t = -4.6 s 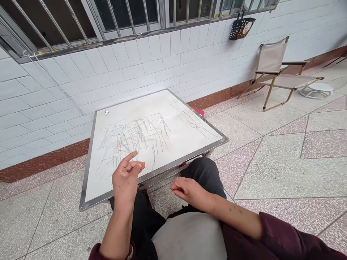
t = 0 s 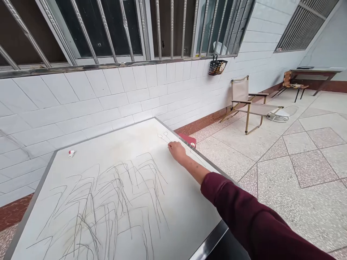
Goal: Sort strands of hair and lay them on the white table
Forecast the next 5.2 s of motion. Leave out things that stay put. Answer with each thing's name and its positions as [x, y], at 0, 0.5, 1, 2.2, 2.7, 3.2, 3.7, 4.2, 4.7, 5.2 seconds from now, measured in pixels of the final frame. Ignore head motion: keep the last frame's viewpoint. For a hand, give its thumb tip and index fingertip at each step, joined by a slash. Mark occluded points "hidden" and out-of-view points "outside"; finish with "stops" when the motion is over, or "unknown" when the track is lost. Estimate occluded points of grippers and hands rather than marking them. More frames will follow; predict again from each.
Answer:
thin hair strand: [167, 140] [164, 140] [158, 227] hidden hidden hidden hidden hidden hidden hidden
right hand: [168, 149]/[168, 148] [163, 145]/[165, 142] [167, 215]/[165, 221] unknown

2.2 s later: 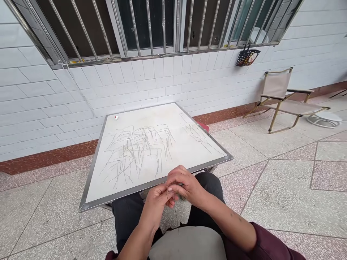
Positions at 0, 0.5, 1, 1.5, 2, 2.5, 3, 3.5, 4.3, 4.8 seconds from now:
thin hair strand: [168, 191] [170, 182] [167, 178] [168, 183] [164, 191] [165, 187] [168, 192] [166, 192] [168, 186] [171, 188]
left hand: [175, 187]/[178, 191] [167, 183]/[164, 173] [164, 181]/[161, 171] [165, 185]/[164, 171] [159, 198]/[160, 179] [144, 190]/[143, 176] [166, 198]/[164, 181] [165, 193]/[164, 178] [166, 189]/[164, 173] [165, 193]/[167, 174]
right hand: [168, 186]/[167, 186] [171, 177]/[170, 175] [172, 173]/[169, 177] [174, 177]/[169, 180] [173, 183]/[167, 188] [173, 177]/[169, 180] [173, 186]/[169, 190] [167, 191]/[164, 192] [170, 187]/[166, 189] [172, 186]/[169, 190]

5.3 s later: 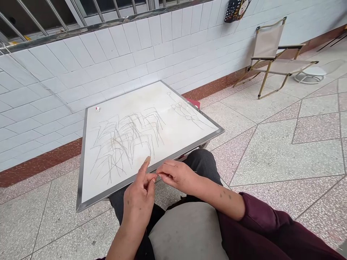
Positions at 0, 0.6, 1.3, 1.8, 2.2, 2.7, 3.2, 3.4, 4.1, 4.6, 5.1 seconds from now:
thin hair strand: [157, 176] [155, 173] [154, 176] [152, 176] [152, 176] [152, 177] [151, 175] [152, 177] [152, 180] [152, 176] [143, 179]
left hand: [154, 177]/[148, 159] [154, 174]/[146, 158] [152, 171]/[145, 159] [152, 173]/[146, 161] [151, 174]/[145, 163] [149, 174]/[142, 162] [149, 173]/[143, 162] [150, 174]/[144, 163] [144, 175]/[138, 165] [124, 178]/[117, 168] [138, 178]/[130, 165]
right hand: [162, 174]/[158, 176] [159, 173]/[156, 172] [157, 177]/[155, 178] [159, 178]/[154, 178] [159, 179]/[154, 178] [161, 179]/[155, 179] [160, 181]/[151, 176] [160, 181]/[153, 179] [162, 181]/[158, 182] [182, 171]/[178, 175] [151, 181]/[146, 180]

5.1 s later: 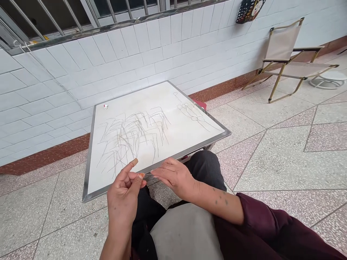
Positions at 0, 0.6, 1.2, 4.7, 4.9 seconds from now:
thin hair strand: hidden hidden hidden [157, 131] [154, 148]
left hand: [143, 172]/[135, 160] [144, 172]/[138, 161] [145, 171]/[139, 160] [141, 149]/[140, 147] [136, 139]/[129, 134]
right hand: [155, 177]/[150, 175] [158, 175]/[152, 176] [157, 177]/[153, 178] [158, 129]/[161, 132] [153, 149]/[158, 151]

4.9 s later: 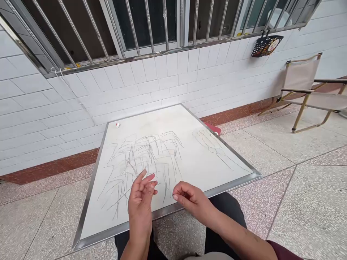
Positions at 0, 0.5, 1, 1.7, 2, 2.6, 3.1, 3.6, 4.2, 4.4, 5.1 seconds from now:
thin hair strand: [171, 194] [161, 229] [162, 239] [165, 242] [168, 240] [172, 234] [176, 249] outside outside outside [176, 252]
left hand: [152, 181]/[143, 169] [152, 214]/[144, 195] [153, 234]/[144, 205] [158, 243]/[151, 217] [161, 242]/[157, 215] [165, 246]/[162, 212] outside/[167, 226] outside/[163, 233] outside/[172, 236] outside/[175, 241] outside/[133, 220]
right hand: [171, 196]/[176, 199] [168, 248]/[166, 229] [165, 244]/[165, 232] [167, 252]/[166, 241] [171, 243]/[171, 240] [182, 227]/[176, 223] [189, 232]/[181, 235] [185, 250]/[176, 249] outside outside [194, 233]/[190, 236]

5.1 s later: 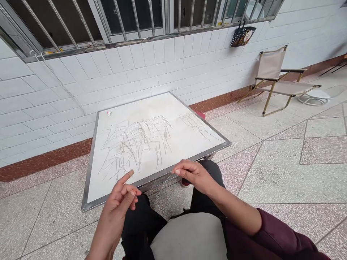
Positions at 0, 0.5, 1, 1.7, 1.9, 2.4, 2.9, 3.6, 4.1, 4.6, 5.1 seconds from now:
thin hair strand: [164, 183] [168, 181] [170, 184] [172, 181] [172, 178] [169, 175] [169, 176] [164, 177] stops
left hand: [136, 188]/[132, 173] [165, 182]/[162, 166] [167, 184]/[163, 166] [169, 183]/[166, 164] [170, 180]/[164, 161] [168, 174]/[161, 158] [167, 172]/[159, 159] [164, 172]/[157, 161] [159, 172]/[153, 161] stops
right hand: [176, 169]/[173, 174] [171, 178]/[168, 182] [173, 182]/[169, 183] [175, 179]/[173, 181] [176, 177]/[174, 180] [174, 178]/[168, 176] [170, 177]/[170, 183] [168, 183]/[164, 185] [168, 181]/[165, 186] [167, 181]/[161, 182] [168, 179]/[162, 184]

